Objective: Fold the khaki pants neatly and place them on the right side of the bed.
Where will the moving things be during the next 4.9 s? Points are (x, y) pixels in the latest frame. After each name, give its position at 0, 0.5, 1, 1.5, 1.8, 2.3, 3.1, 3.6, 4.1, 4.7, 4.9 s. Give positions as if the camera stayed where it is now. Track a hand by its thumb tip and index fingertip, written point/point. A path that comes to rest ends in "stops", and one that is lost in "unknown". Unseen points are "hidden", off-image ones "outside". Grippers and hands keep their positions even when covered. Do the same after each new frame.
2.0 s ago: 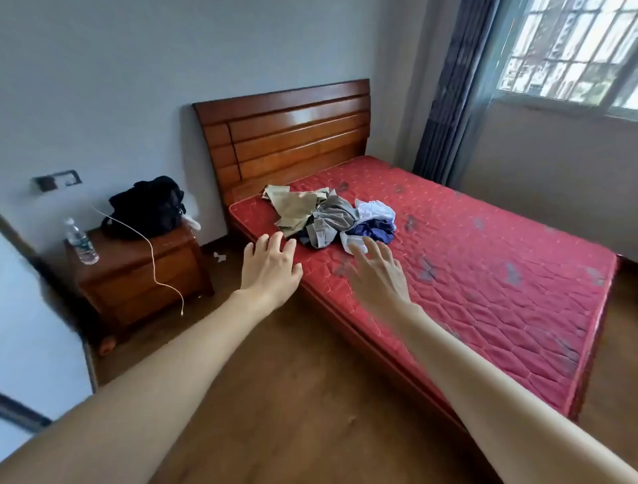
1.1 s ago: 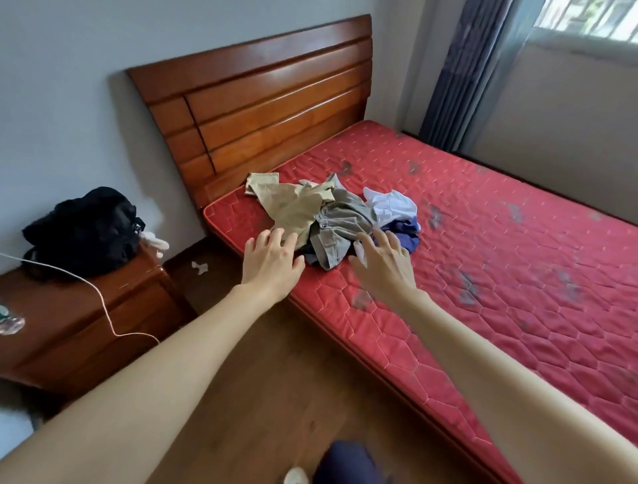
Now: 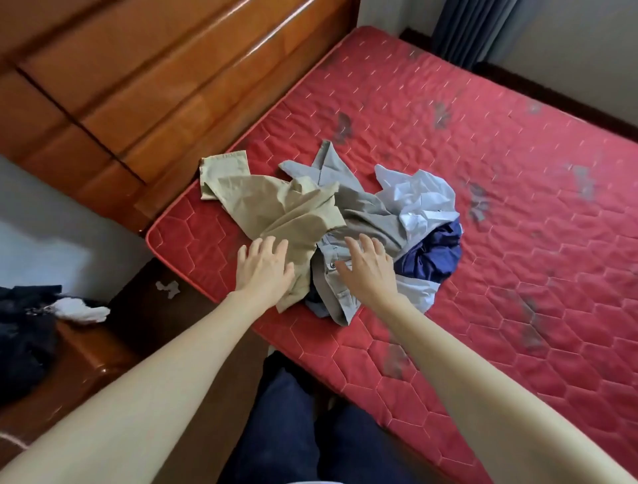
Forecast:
khaki pants: (284, 212) (284, 212) (290, 214) (291, 195) (333, 153) (583, 210) (435, 279) (423, 281) (449, 281) outside outside
left hand: (290, 260)/(283, 236) (291, 229)/(289, 202) (290, 231)/(293, 225) (287, 186)/(291, 185) (317, 108)/(328, 100) outside (438, 339)/(444, 305) (410, 311)/(426, 305) (451, 273)/(464, 270) outside outside
right hand: (339, 257)/(348, 234) (309, 233)/(324, 209) (323, 232)/(326, 226) (338, 187)/(334, 188) (407, 106)/(398, 106) outside (477, 348)/(490, 316) (455, 326)/(447, 323) (512, 279)/(511, 287) outside unknown

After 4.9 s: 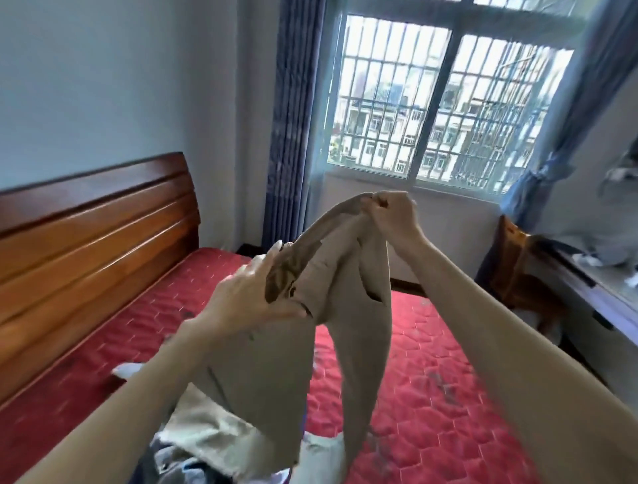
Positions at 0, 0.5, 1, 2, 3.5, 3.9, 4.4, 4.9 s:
khaki pants: (304, 334) (324, 372) (347, 303) (369, 303) (344, 334) (347, 334) (318, 365) (316, 414)
left hand: (303, 311)/(278, 240) (278, 339)/(279, 322) (309, 176)/(314, 177) (361, 180)/(361, 191) (345, 219)/(358, 219) (335, 230)/(350, 226) (308, 247)/(315, 226) (280, 296)/(275, 295)
right hand: (366, 202)/(369, 218) (395, 231)/(408, 246) (463, 183)/(461, 206) (376, 197)/(378, 196) (349, 212)/(335, 204) (355, 226)/(335, 222) (373, 264)/(400, 262) (380, 317)/(370, 307)

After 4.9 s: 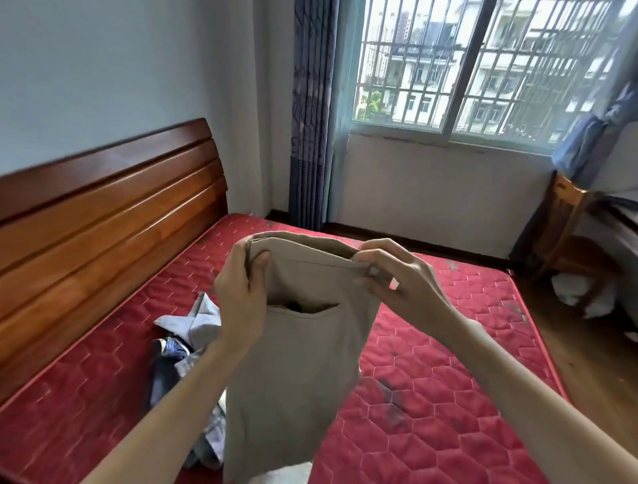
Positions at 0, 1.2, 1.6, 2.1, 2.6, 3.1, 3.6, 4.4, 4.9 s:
khaki pants: (291, 359) (305, 363) (316, 317) (328, 340) (338, 327) (419, 221) (628, 128) (403, 358) (393, 400)
left hand: (261, 251)/(257, 250) (267, 263)/(266, 253) (260, 243)/(264, 242) (290, 262)/(289, 266) (328, 221)/(329, 216) (394, 34)/(403, 23) outside (384, 303)/(384, 297) (373, 363)/(366, 347)
right hand: (359, 272)/(351, 262) (370, 263)/(366, 265) (367, 231)/(361, 230) (382, 247)/(381, 252) (426, 245)/(428, 255) (533, 89)/(597, 1) outside (424, 310)/(426, 304) (393, 360)/(400, 351)

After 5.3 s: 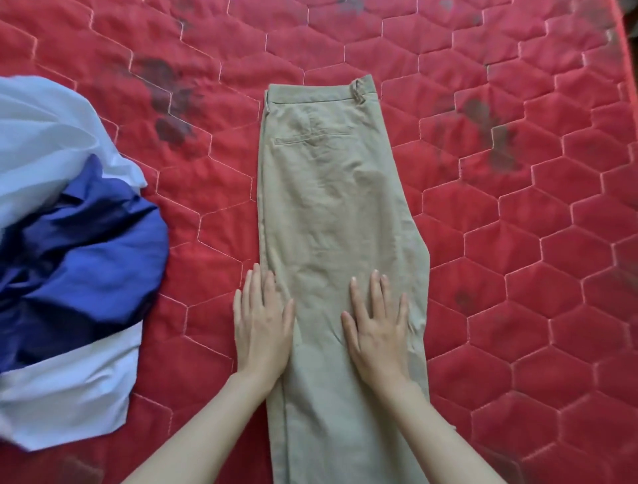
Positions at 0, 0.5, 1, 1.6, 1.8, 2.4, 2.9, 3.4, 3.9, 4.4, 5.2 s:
khaki pants: (334, 304) (347, 328) (348, 343) (340, 366) (332, 353) (334, 344) (333, 340) (338, 326) (338, 321) (340, 328) (328, 325)
left hand: (289, 300)/(269, 275) (295, 419)/(286, 414) (299, 460)/(293, 463) outside/(261, 481) (254, 480)/(256, 476) (301, 444)/(301, 398) (317, 390)/(296, 352) (350, 292)/(333, 258) (337, 290)/(327, 256) (341, 297)/(326, 259) (315, 332)/(307, 297)
right hand: (347, 311)/(356, 281) (309, 468)/(324, 423) (420, 473)/(427, 460) outside outside (405, 443)/(407, 430) (411, 405)/(407, 409) (422, 277)/(425, 253) (434, 265)/(420, 260) (418, 302)/(414, 303) (399, 292)/(407, 260)

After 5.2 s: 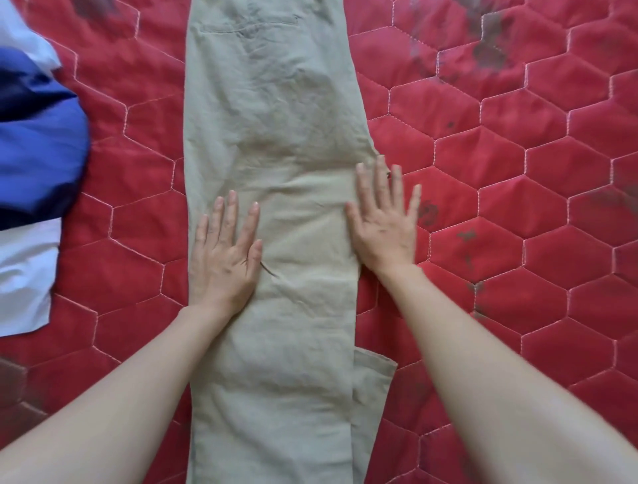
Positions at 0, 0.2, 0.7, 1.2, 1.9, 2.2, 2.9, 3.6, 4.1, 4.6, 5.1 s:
khaki pants: (277, 239) (280, 239) (276, 258) (268, 273) (271, 126) (274, 124) (276, 123) (285, 131) (288, 132) (285, 132) (270, 263)
left hand: (256, 240)/(250, 204) (255, 251)/(246, 214) (222, 420)/(198, 382) (206, 448)/(204, 444) (182, 52)/(139, 35) (225, 185)/(190, 146) (214, 86)/(205, 91) (259, 202)/(246, 210) (257, 212)/(256, 230) (230, 254)/(223, 257) outside
right hand: (354, 202)/(367, 169) (373, 223)/(391, 194) (319, 416)/(347, 376) (317, 456)/(324, 470) (367, 23)/(383, 36) (290, 205)/(317, 160) (323, 142)/(310, 141) (361, 182)/(364, 193) (358, 191)/(357, 213) (354, 245)/(357, 241) outside

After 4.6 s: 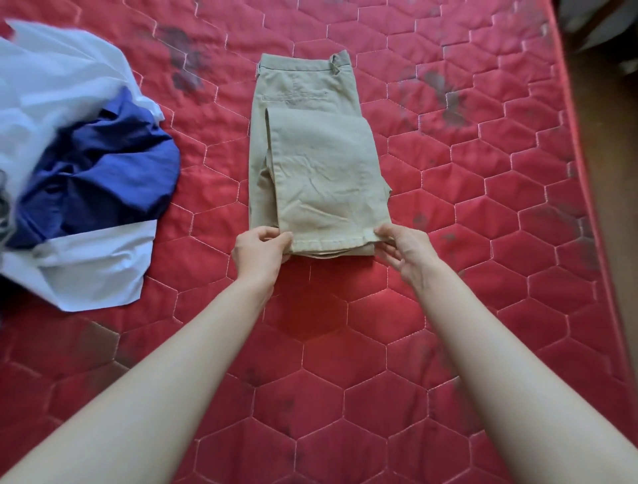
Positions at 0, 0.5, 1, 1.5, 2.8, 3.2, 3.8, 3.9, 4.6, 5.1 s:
khaki pants: (317, 165) (311, 252) (307, 314) (301, 358) (288, 352) (297, 300) (297, 300) (298, 298) (291, 307) (292, 297)
left hand: (292, 237)/(290, 237) (260, 456)/(259, 467) outside outside outside outside (220, 481)/(212, 449) (216, 466)/(211, 446) (202, 455)/(198, 453) (215, 435)/(205, 409)
right hand: (375, 233)/(378, 229) (356, 457)/(355, 449) outside outside outside outside (307, 476)/(336, 432) (319, 460)/(344, 425) (323, 468)/(325, 472) (314, 456)/(338, 414)

